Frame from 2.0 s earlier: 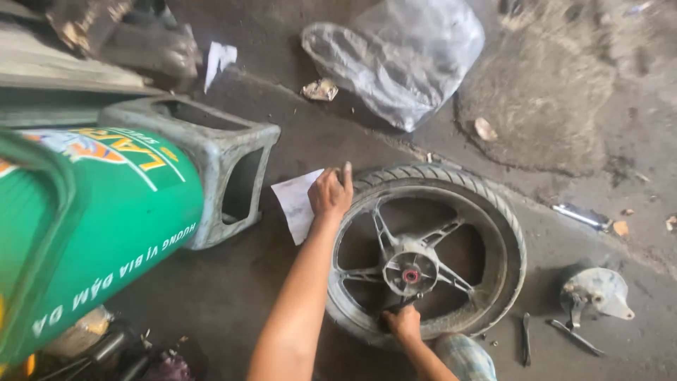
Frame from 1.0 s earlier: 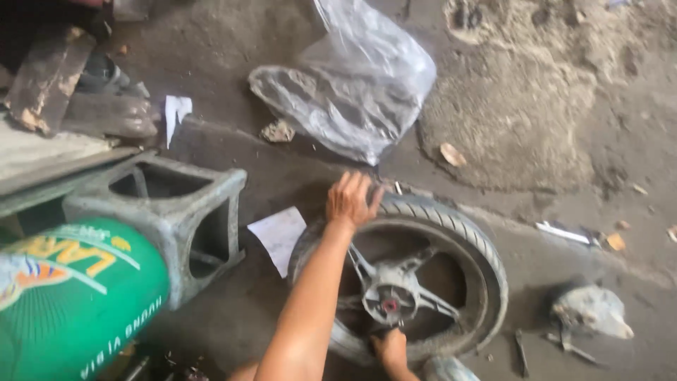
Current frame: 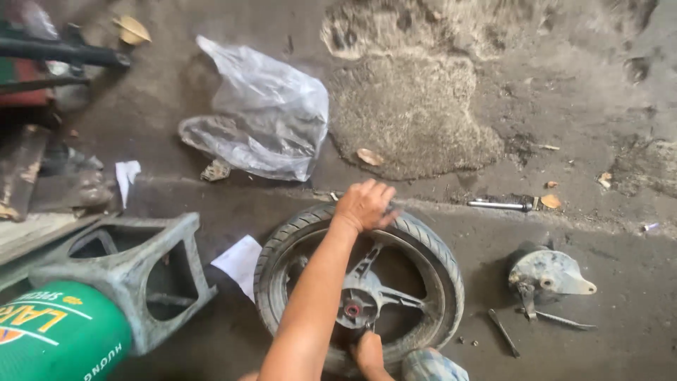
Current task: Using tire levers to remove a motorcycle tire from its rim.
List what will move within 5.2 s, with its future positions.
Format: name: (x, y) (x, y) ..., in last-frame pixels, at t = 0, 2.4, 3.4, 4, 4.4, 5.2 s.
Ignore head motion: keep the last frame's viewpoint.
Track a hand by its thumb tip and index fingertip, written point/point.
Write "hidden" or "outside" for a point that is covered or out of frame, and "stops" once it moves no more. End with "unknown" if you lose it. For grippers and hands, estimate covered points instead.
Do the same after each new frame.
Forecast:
small metal wrench: (366, 333) (368, 322) (375, 319) (385, 319) (386, 323) (383, 316)
left hand: (403, 212)/(391, 195) (498, 275)/(490, 274) (246, 280)/(259, 286) (255, 278)/(263, 282) (288, 331)/(292, 326) (265, 288)/(269, 282)
right hand: (353, 342)/(359, 337) outside (362, 331)/(372, 318) (369, 335)/(380, 322) (371, 335)/(379, 320) (366, 330)/(379, 325)

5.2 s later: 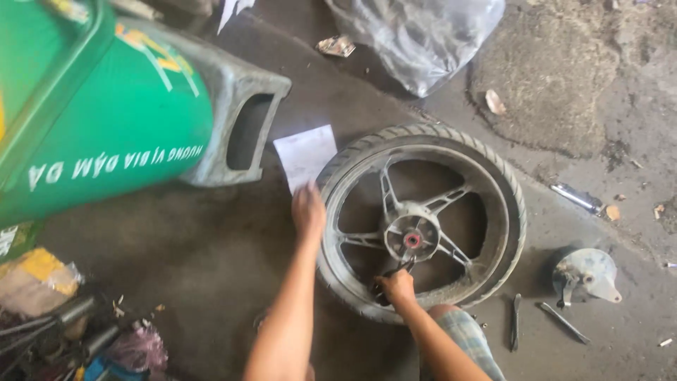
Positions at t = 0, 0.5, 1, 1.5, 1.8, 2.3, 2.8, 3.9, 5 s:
motorcycle wheel with tire: (420, 225) (420, 225) (411, 224) (410, 221) (416, 220) (426, 222) (425, 215) (428, 182) (428, 182)
steel tire lever: (515, 322) (515, 322) (515, 322) (515, 322) (515, 322) (515, 322) (515, 322) (515, 322) (544, 303)
small metal wrench: (398, 271) (395, 276) (386, 275) (383, 273) (384, 272) (387, 271) hidden (541, 310) (573, 325)
left hand: (316, 187)/(313, 187) (342, 137)/(337, 148) (416, 110)/(394, 118) (436, 119)/(419, 123) (475, 133)/(460, 123) (530, 176)/(522, 158) (557, 217)/(541, 199) (472, 268)/(464, 241) (485, 293)/(456, 252)
right hand: (377, 278)/(387, 279) (374, 281)/(383, 276) (366, 282)/(374, 276) (359, 280)/(367, 273) (358, 279)/(365, 276) (361, 273)/(369, 271) (373, 258)/(373, 261) (530, 317)/(543, 326) (538, 316)/(549, 317)

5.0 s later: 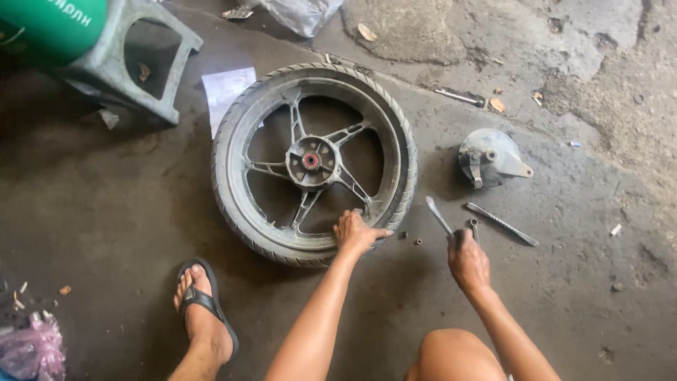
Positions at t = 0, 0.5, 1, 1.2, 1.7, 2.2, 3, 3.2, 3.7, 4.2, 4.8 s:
steel tire lever: (445, 225) (407, 226) (400, 214) (389, 207) (391, 201) (389, 200) (370, 195) (379, 191) (366, 196) (364, 193) (342, 177)
left hand: (391, 233)/(357, 210) (390, 230)/(359, 208) (392, 229)/(359, 205) (393, 233)/(361, 206) (397, 238)/(364, 206) (397, 237)/(363, 205) (401, 233)/(365, 206) (401, 233)/(363, 208) (400, 227)/(360, 203) (350, 244)/(333, 222) (311, 251)/(297, 249)
right hand: (448, 241)/(458, 239) (418, 241)/(416, 230) (396, 215)/(400, 214) (385, 198)/(394, 204) (372, 187)/(380, 201) (370, 180)/(375, 192) (353, 188)/(361, 198) (356, 175)/(366, 188) (342, 173)/(351, 178) (341, 180)/(349, 183) (329, 170)/(338, 158)

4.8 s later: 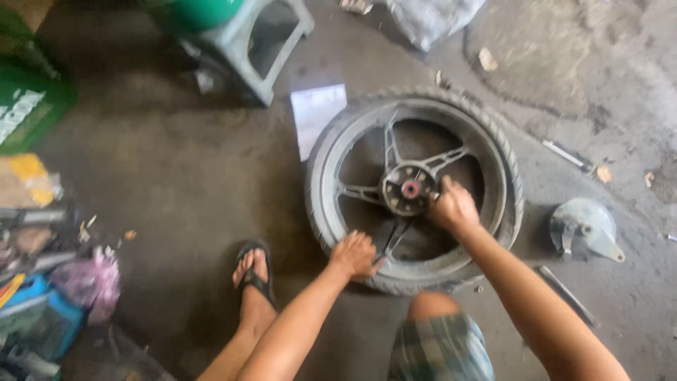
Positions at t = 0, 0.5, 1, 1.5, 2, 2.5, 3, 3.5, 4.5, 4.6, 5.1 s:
motorcycle wheel with tire: (414, 192) (414, 199) (414, 204) (417, 214) (412, 215) (409, 214) (405, 211) (408, 198) (388, 204) (386, 202) (393, 203)
steel tire lever: (450, 212) (444, 216) (443, 218) (446, 228) (445, 239) (452, 241) (447, 247) (449, 243) (420, 258) (418, 259) (413, 261)
steel tire lever: (566, 294) (566, 294) (566, 294) (566, 294) (566, 294) (566, 294) (566, 294) (566, 294) (503, 308) (500, 302) (493, 292)
left hand: (384, 268)/(365, 258) (360, 245)/(343, 235) (348, 232)/(341, 223) (345, 126)/(335, 138) (392, 110)/(380, 115) (415, 109)/(408, 106) (485, 207)/(485, 191) (486, 216)/(482, 202) (429, 253)/(422, 245) (427, 254)/(421, 245) (418, 269)/(409, 268)
right hand: (431, 196)/(443, 187) (416, 203)/(441, 170) (419, 209)/(443, 173) (413, 222)/(436, 186) (408, 230)/(433, 197) (409, 226)/(434, 194) (417, 225)/(424, 208) (442, 245)/(444, 223) (526, 337)/(532, 320) (515, 327)/(519, 312) (506, 310)/(502, 298)

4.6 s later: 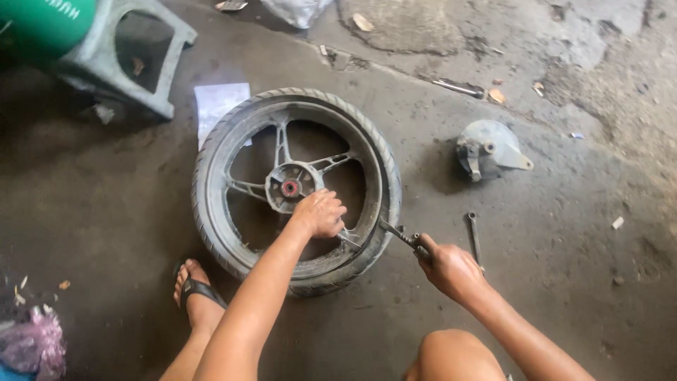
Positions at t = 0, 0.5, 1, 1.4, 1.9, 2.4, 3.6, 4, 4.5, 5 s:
motorcycle wheel with tire: (296, 192) (294, 190) (300, 190) (297, 202) (295, 202) (293, 202) (297, 209) (292, 215) stops
steel tire lever: (336, 232) (325, 242) (333, 243) (331, 234) (321, 223) (314, 225) (297, 239) (295, 254) (306, 241) (304, 238)
steel tire lever: (408, 241) (402, 235) (405, 221) (407, 245) (409, 227) (384, 215) (398, 208) (411, 245) (403, 248) (404, 246)
left hand: (342, 224)/(336, 219) (334, 240)/(326, 242) (356, 242)/(343, 234) (342, 233)/(337, 229) (346, 243)/(338, 240) (350, 245)/(341, 242) (351, 246)/(343, 242) (342, 257)/(334, 254) stops
right hand: (420, 258)/(421, 243) (410, 246)/(405, 237) (408, 226)/(402, 221) (410, 252)/(409, 245) (411, 236)/(406, 226) (372, 203)/(370, 209) (400, 214)/(413, 211) (420, 258)/(410, 239) (414, 262)/(405, 248) (413, 261)/(405, 247)

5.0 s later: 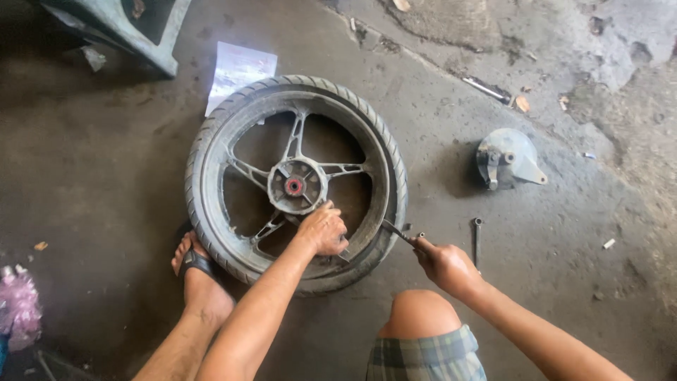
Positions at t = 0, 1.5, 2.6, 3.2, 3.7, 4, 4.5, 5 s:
motorcycle wheel with tire: (296, 185) (298, 197) (294, 183) (285, 146) (282, 174) (279, 178) (278, 175) (279, 181)
steel tire lever: (327, 241) (305, 262) hidden (233, 241) stops
steel tire lever: (410, 241) (334, 162) (346, 278) (343, 228) (388, 255) (379, 251) (382, 247) (355, 234)
left hand: (346, 245)/(334, 240) (346, 250)/(337, 240) (359, 252)/(330, 239) (332, 230)/(303, 216) (318, 261)/(299, 241) (321, 263)/(296, 252) stops
right hand: (419, 260)/(413, 244) (306, 160)/(311, 147) (335, 284)/(327, 291) (343, 253)/(351, 245) (397, 272)/(394, 251) (389, 266)/(385, 253) (394, 262)/(386, 249) (343, 238)/(344, 232)

